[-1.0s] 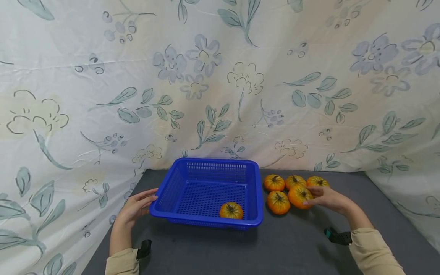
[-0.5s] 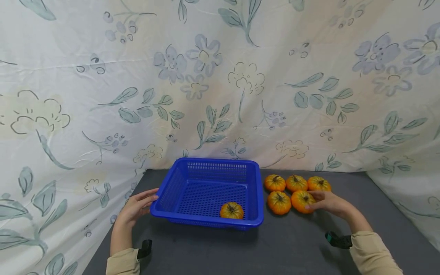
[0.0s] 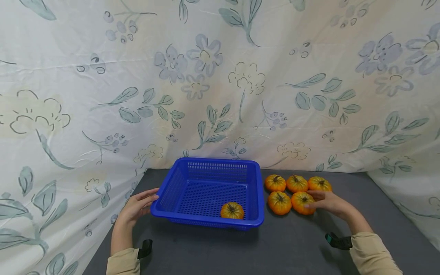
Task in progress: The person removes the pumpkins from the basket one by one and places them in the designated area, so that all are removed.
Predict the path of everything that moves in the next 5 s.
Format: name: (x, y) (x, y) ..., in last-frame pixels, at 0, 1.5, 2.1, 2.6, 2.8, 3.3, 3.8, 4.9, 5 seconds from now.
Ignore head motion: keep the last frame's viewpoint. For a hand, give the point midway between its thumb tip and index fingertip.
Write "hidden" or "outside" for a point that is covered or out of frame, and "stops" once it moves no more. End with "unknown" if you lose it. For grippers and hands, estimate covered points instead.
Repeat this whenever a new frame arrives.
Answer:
right hand: (308, 198) (285, 170) (262, 163) (248, 165) (243, 166) (231, 173) (227, 194) (229, 210) (229, 210)

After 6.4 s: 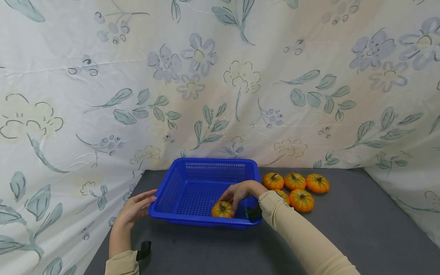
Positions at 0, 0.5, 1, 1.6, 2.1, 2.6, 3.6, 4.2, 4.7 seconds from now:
small orange pumpkin: (223, 211) (221, 209) (219, 206) (218, 195) (231, 185) (252, 182) (305, 190) (324, 201) (329, 207)
right hand: (225, 210) (225, 208) (222, 203) (223, 192) (237, 183) (258, 180) (315, 189) (335, 203) (339, 206)

